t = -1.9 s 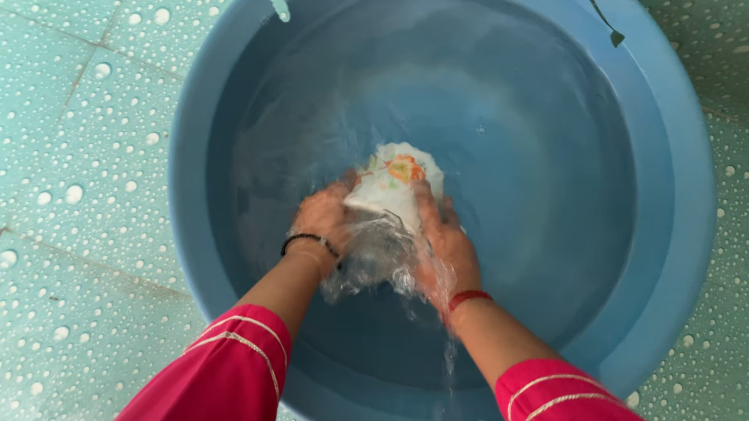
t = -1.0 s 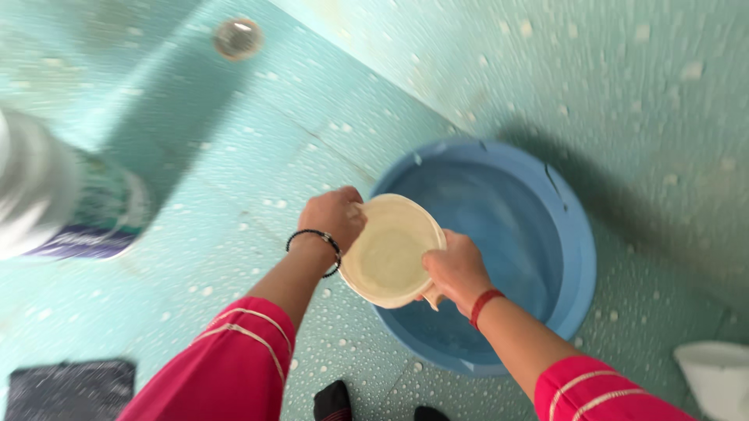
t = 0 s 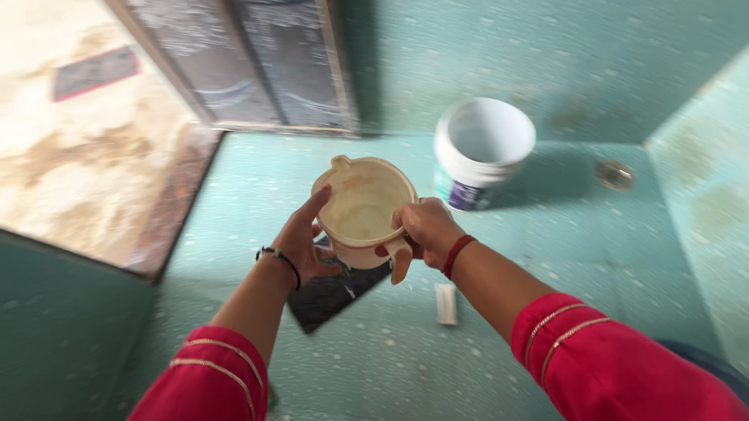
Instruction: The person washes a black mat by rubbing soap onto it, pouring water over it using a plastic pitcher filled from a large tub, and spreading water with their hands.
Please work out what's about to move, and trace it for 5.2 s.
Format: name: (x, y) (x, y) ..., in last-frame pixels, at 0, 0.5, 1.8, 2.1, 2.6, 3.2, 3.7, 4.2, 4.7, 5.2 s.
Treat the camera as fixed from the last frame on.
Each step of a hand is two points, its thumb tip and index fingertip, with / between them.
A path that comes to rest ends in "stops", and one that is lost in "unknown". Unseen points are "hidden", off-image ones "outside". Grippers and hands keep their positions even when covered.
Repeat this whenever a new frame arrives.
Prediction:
cream plastic pitcher with flower print: (364, 214) (243, 201) (226, 217) (188, 235) (207, 260) (178, 264) (283, 186) (301, 182) (301, 139) (230, 180)
left hand: (326, 187)/(324, 202) (202, 204)/(216, 211) (198, 215)/(178, 205) (148, 241)/(162, 235) (175, 257)/(167, 247) (137, 271)/(149, 268) (269, 175)/(243, 169) (274, 171)/(265, 174) (302, 122)/(274, 121) (191, 170)/(194, 183)
right hand: (396, 220)/(393, 218) (274, 195)/(282, 205) (287, 188)/(276, 198) (284, 211)/(287, 220) (275, 219)/(271, 229) (276, 212)/(272, 221) (330, 162)/(336, 167) (380, 151)/(384, 155) (356, 138)/(353, 142) (346, 132)/(348, 135)

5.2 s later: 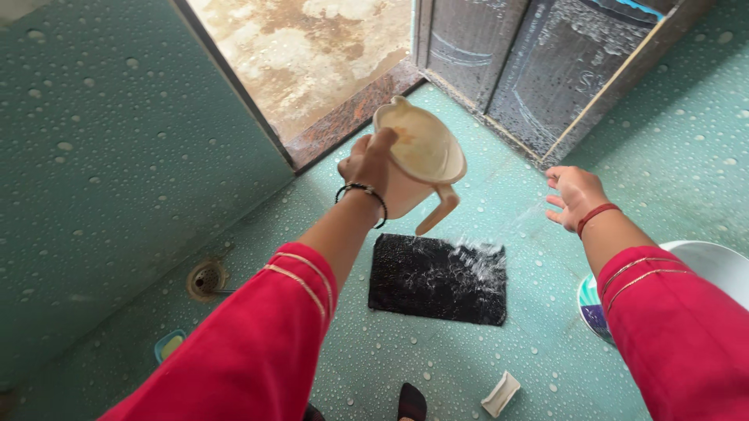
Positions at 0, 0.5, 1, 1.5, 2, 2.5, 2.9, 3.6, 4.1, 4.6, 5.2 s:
cream plastic pitcher with flower print: (412, 158) (373, 170) (314, 183) (419, 166) (337, 169) (438, 142) (441, 176) outside outside outside outside
left hand: (390, 131)/(379, 136) (377, 164)/(340, 129) (285, 161)/(279, 159) (428, 159)/(393, 119) (311, 139)/(305, 142) (458, 192)/(448, 118) (427, 135)/(413, 143) outside outside outside outside
right hand: (554, 172)/(550, 173) (420, 175)/(417, 181) (426, 184)/(429, 184) (470, 168)/(468, 173) (477, 173)/(469, 182) (454, 166)/(441, 167) (538, 150)/(514, 164) outside outside outside outside

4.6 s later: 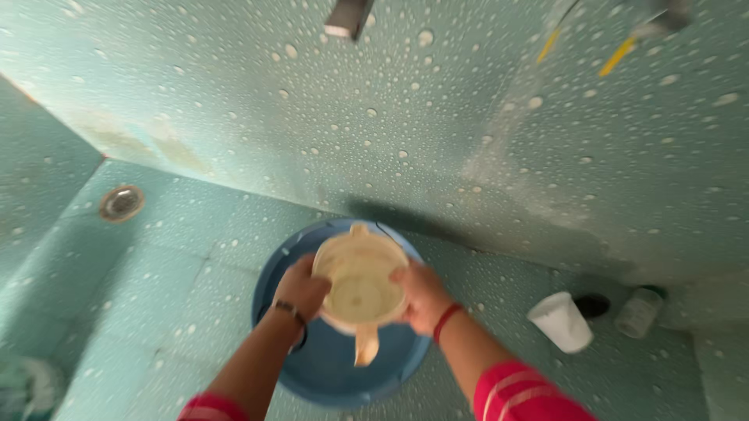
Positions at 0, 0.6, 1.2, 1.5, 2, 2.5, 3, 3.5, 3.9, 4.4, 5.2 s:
cream plastic pitcher with flower print: (359, 281) (368, 301) (348, 331) (352, 345) (316, 339) (225, 412) outside outside outside outside outside
left hand: (326, 284)/(329, 263) (346, 305)/(342, 293) (329, 356)/(326, 351) (332, 340)/(324, 338) (293, 346)/(290, 332) outside outside outside outside outside outside
right hand: (393, 274)/(384, 258) (389, 285)/(374, 269) (360, 339)/(345, 316) (369, 339)/(364, 318) (334, 350)/(326, 324) outside/(227, 397) outside outside outside outside outside

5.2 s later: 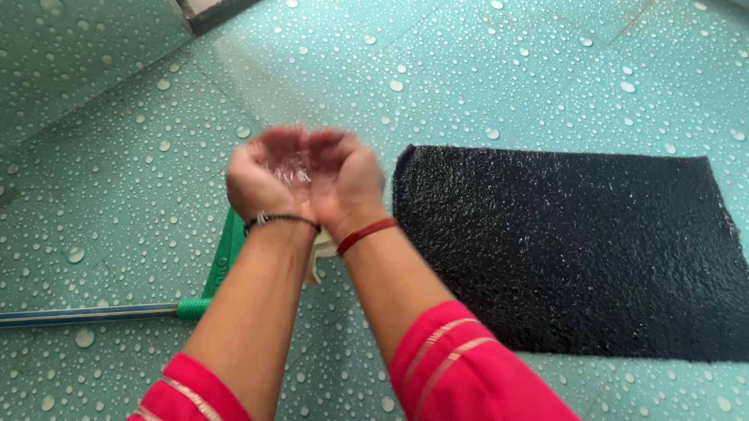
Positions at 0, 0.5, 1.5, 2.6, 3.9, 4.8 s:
left hand: (259, 146)/(280, 135) (473, 197)/(483, 195) (487, 212)/(477, 178) (487, 236)/(472, 193) (475, 228)/(465, 195) (506, 250)/(501, 212)
right hand: (328, 148)/(326, 135) (505, 212)/(493, 208) (497, 232)/(508, 199) (574, 272)/(573, 236) (698, 291)/(730, 290) (547, 261)/(557, 234)

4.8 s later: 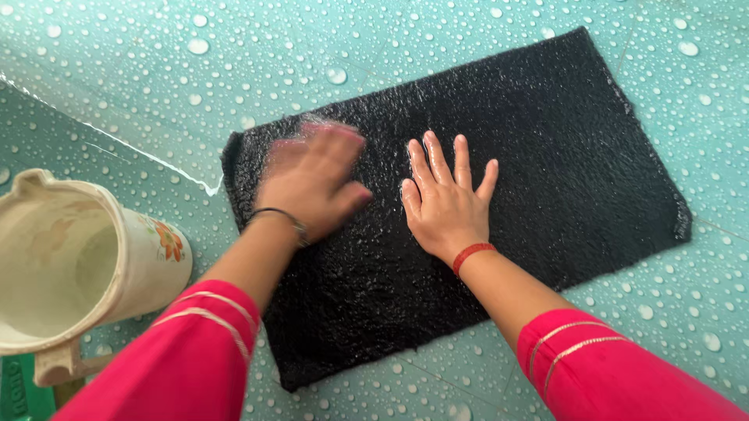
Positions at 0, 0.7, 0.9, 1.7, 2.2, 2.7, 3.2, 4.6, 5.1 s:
black rectangular mat: (451, 208) (451, 208) (451, 208) (451, 208) (451, 208) (451, 208) (451, 208) (441, 116) (507, 94)
left hand: (353, 191)/(340, 140) (359, 200)/(323, 155) (406, 252)/(408, 189) (338, 163)/(293, 120) (342, 162)/(295, 120) (337, 205)/(313, 151) (373, 235)/(362, 179) (232, 21)/(229, 8) (234, 101)/(259, 100)
right hand: (408, 185)/(415, 144) (406, 237)/(390, 199) (512, 132)/(546, 98) (446, 168)/(488, 134) (552, 151)/(594, 115) (574, 188)/(585, 153) (449, 219)/(452, 170) outside outside/(731, 84)

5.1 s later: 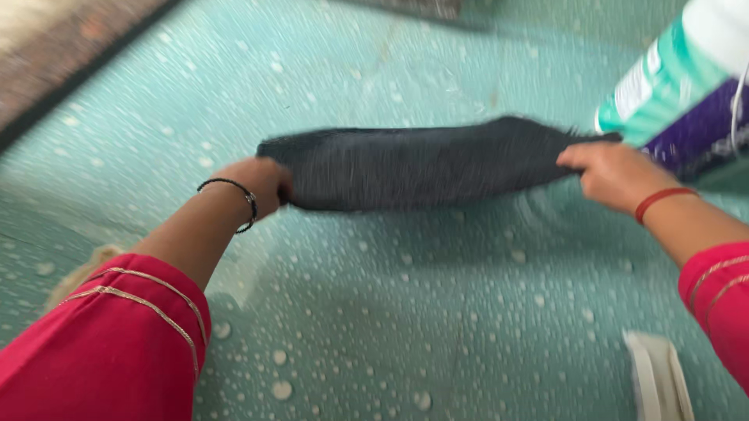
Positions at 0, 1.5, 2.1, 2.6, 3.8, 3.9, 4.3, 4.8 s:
black rectangular mat: (427, 166) (451, 274) stops
white scrub brush: (659, 378) (659, 378) (659, 378) (607, 353) (517, 232) (583, 250) (419, 245) (557, 262)
left hand: (273, 196)/(287, 196) (386, 268)/(362, 235) (402, 288)/(404, 251) (428, 282)/(422, 248) (381, 294)/(347, 227) (381, 292)/(346, 226) (371, 314)/(337, 229) (357, 285)/(328, 236)
right hand: (586, 173)/(562, 159) (581, 287)/(599, 266) (459, 282)/(475, 254) (576, 302)/(621, 290) (509, 247)/(512, 223) (567, 255)/(571, 228) (406, 264)/(419, 256) (535, 267)/(549, 246)

